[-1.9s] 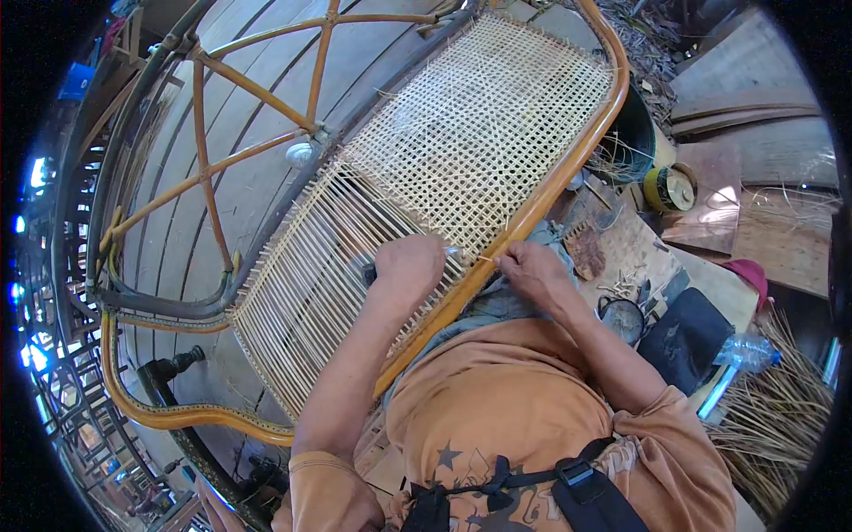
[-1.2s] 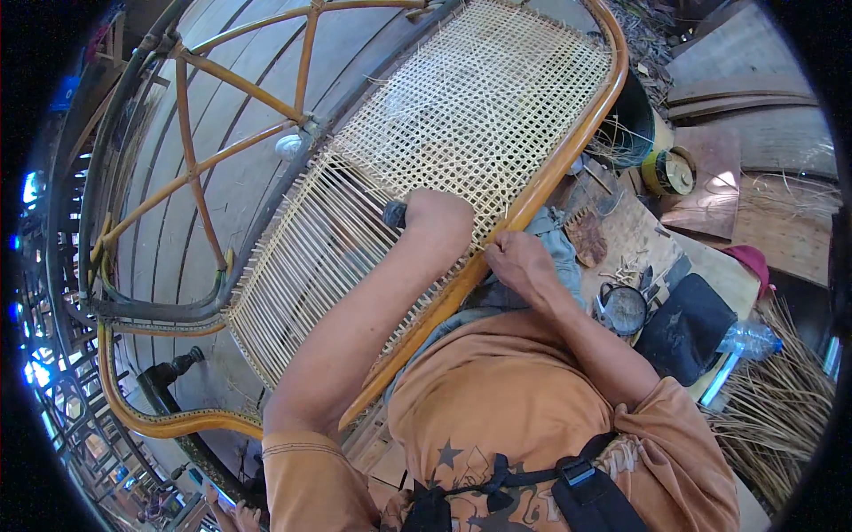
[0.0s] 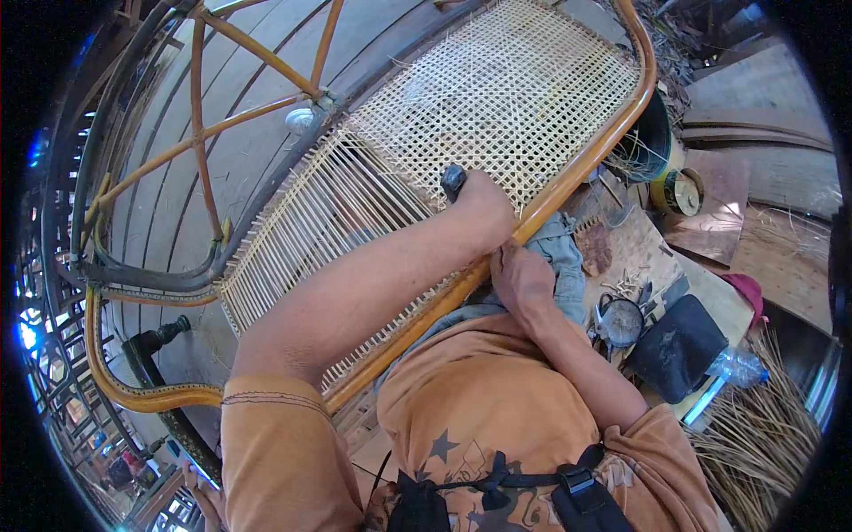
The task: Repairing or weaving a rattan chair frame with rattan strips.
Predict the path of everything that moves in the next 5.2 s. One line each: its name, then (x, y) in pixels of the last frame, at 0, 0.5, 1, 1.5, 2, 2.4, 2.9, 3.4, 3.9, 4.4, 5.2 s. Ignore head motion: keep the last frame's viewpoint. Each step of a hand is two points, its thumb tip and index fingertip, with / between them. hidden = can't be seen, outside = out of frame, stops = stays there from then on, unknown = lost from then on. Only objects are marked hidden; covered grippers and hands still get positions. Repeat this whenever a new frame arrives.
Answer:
knife with dark wrapped handle: (455, 182) (433, 179) (391, 198) (359, 255) (495, 224) (475, 222) (474, 224) (465, 219) (470, 221) (473, 221) (424, 249)
metal cutting pliers: (646, 298) (646, 298) (646, 298) (646, 298) (646, 298) (646, 298) (604, 327) (618, 298) (526, 245) (551, 242) hidden
left hand: (483, 226)/(478, 225) (471, 222)/(470, 218) (449, 220)/(439, 216) (448, 245)/(415, 246) (488, 232)/(487, 228) (490, 232)/(481, 237) (494, 233)/(485, 242) (489, 225)/(485, 235) (491, 229)/(489, 236) (495, 232)/(492, 240) (466, 204)/(465, 212)
right hand: (496, 251)/(506, 256) (495, 245)/(501, 249) (506, 239)/(513, 239) (511, 233)/(512, 236) (514, 237)/(518, 235) (596, 251)/(593, 249) (597, 349)/(607, 339) (608, 308)/(602, 298) (513, 256)/(537, 261) (541, 256)/(561, 265) (614, 205)/(616, 195)

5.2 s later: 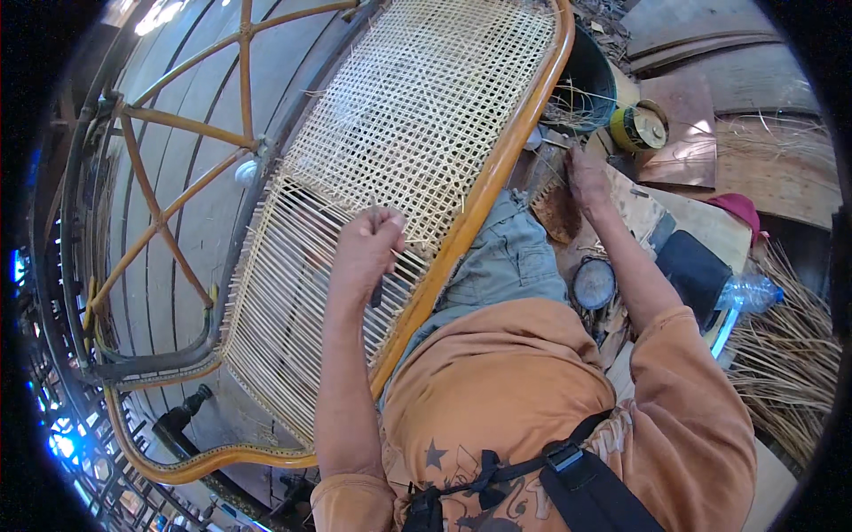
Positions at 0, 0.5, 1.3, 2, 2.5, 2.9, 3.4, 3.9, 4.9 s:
knife with dark wrapped handle: (375, 273) (396, 238) (378, 245) (420, 232) (418, 232) (420, 237) (418, 234) (414, 235) (380, 283)
thin white-tipped glue stick: (554, 142) (559, 145) (545, 133) (510, 226) (462, 242) (464, 242) (465, 242) (462, 239) (566, 198)
left hand: (402, 217)/(405, 224) (417, 233)/(418, 237) (403, 235)/(405, 238) (430, 242)/(436, 239) (437, 241)/(440, 242) (440, 248)/(441, 248) (435, 243)/(436, 248) (436, 243)/(434, 250) (421, 241)/(422, 248)
right hand: (569, 163)/(569, 151) (573, 158)/(573, 149) (557, 137)/(553, 134) (546, 233)/(536, 232) (491, 248)/(487, 251) (491, 248)/(487, 250) (495, 247)/(488, 248) (491, 245)/(485, 248) (574, 220)/(562, 216)

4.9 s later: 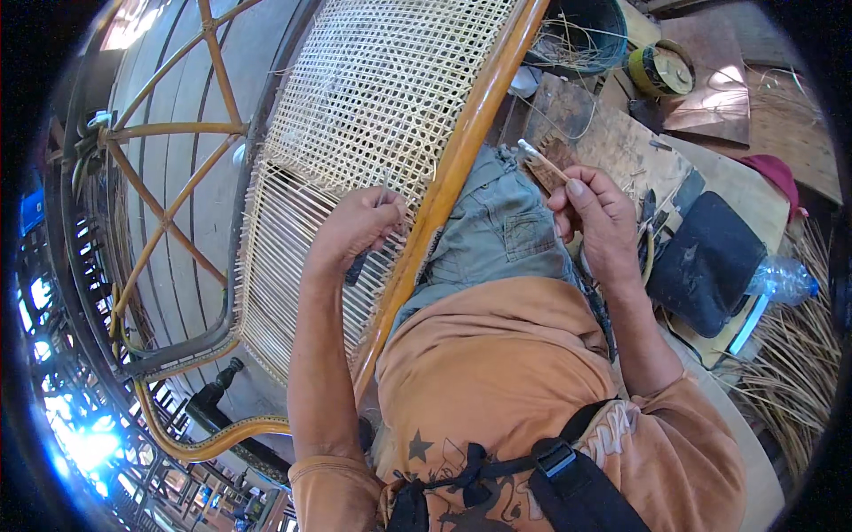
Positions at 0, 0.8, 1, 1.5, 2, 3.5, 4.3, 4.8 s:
knife with dark wrapped handle: (359, 261) (404, 188) (408, 186) (402, 190) (410, 188) (377, 190) (372, 197) (371, 194)
thin white-tipped glue stick: (546, 161) (554, 161) (556, 160) (576, 104) (575, 86) hidden hidden hidden
left hand: (400, 212)/(402, 219) (407, 211)/(403, 223) (406, 210)/(400, 223) (409, 209)/(406, 219) (419, 203)/(405, 214) (381, 200)/(387, 205) (380, 202)/(389, 211) (378, 205)/(386, 213)
right hand: (573, 182)/(559, 177) (581, 182)/(568, 178) (583, 182)/(569, 178) (593, 121)/(586, 120) (575, 85)/(583, 78) (442, 203)/(435, 197) (455, 215)/(435, 207) (451, 205)/(434, 198)

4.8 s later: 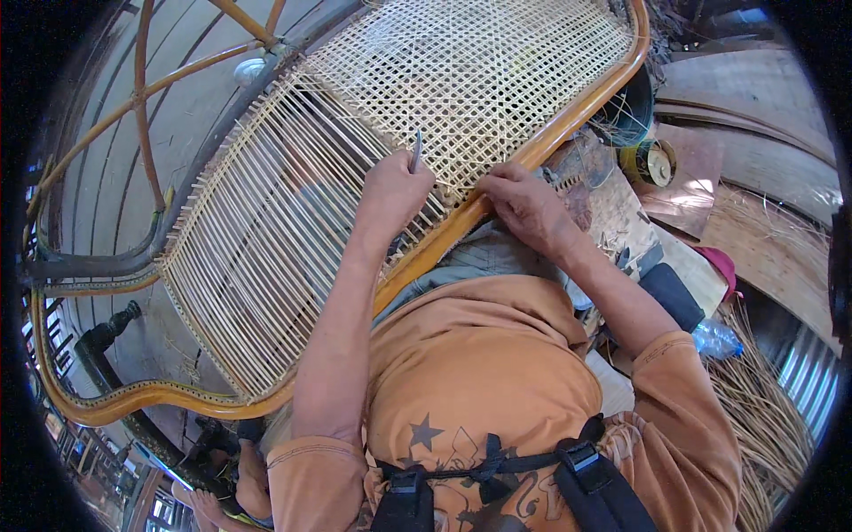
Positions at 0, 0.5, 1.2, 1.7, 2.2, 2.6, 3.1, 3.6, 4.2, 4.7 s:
knife with dark wrapped handle: (415, 157) (412, 165) (414, 160) (408, 179) (342, 169) (358, 130) (354, 123) (327, 140) (422, 177) (420, 185)
left hand: (421, 170)/(417, 182) (417, 178)/(409, 189) (419, 174)/(409, 177) (408, 178)/(396, 180) (412, 177)/(409, 178) (423, 166)/(416, 166) (420, 172)/(416, 164) (418, 163)/(400, 155) (421, 187)/(418, 171) (416, 192)/(406, 181)
right hand: (494, 199)/(483, 186) (496, 212)/(478, 192) (448, 171)/(443, 173) (459, 187)/(462, 190) (464, 193)/(466, 196) (461, 194)/(466, 200) (459, 193)/(467, 199) (459, 191)/(471, 198) (460, 189)/(464, 189) (456, 183)/(460, 187)

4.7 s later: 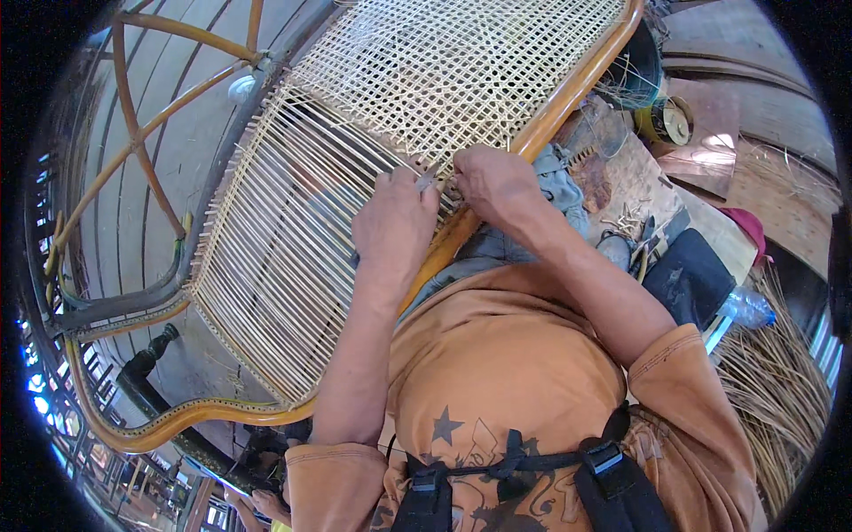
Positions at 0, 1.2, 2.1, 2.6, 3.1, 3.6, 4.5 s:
knife with dark wrapped handle: (425, 181) (337, 236) (419, 166) (407, 175) (369, 195) (361, 234) (387, 234)
bunch of loose rattan strips: (624, 85) (624, 85) (624, 85) (624, 85) (624, 85) (606, 76) (626, 85)
left hand: (422, 189)/(410, 179) (428, 177)/(398, 195) (433, 176)/(412, 181) (436, 179)/(403, 187) (397, 201)/(365, 205) (381, 230)/(369, 237) (409, 228)/(398, 234)
right hand: (462, 173)/(467, 177) (454, 173)/(462, 168) (483, 203)/(463, 186) (557, 168)/(551, 160) (623, 165)/(620, 159) (607, 87)/(607, 83) (628, 123)/(626, 120)

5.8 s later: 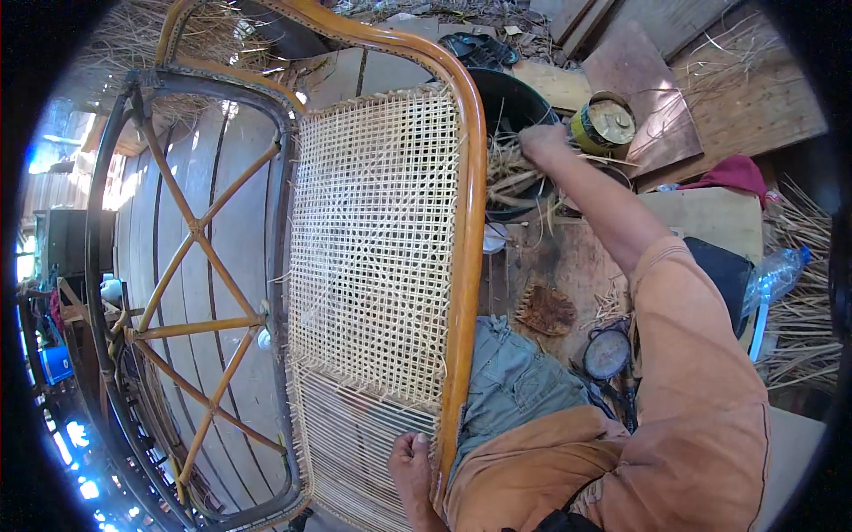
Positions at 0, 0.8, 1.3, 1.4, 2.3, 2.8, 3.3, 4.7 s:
knife with dark wrapped handle: (410, 446) (412, 448) (408, 447) (409, 444) (411, 441) (414, 438) (411, 456) (430, 340)
bunch of loose rattan strips: (513, 169) (531, 169) (512, 155) (514, 131) (505, 97) (401, 157) (384, 189) (401, 158)
left hand: (419, 439)/(420, 440) (420, 443)/(421, 445) (418, 438)/(419, 439) (418, 437)/(418, 438) (421, 431)/(418, 432) (425, 431)/(420, 431) (422, 447)/(422, 447) (442, 337)/(444, 344)
right hand: (526, 147)/(528, 145) (493, 181)/(482, 168) (516, 139)/(521, 138) (525, 121)/(533, 119) (537, 77)/(534, 74) (392, 196)/(388, 180) (521, 174)/(518, 163) (465, 146)/(463, 134)

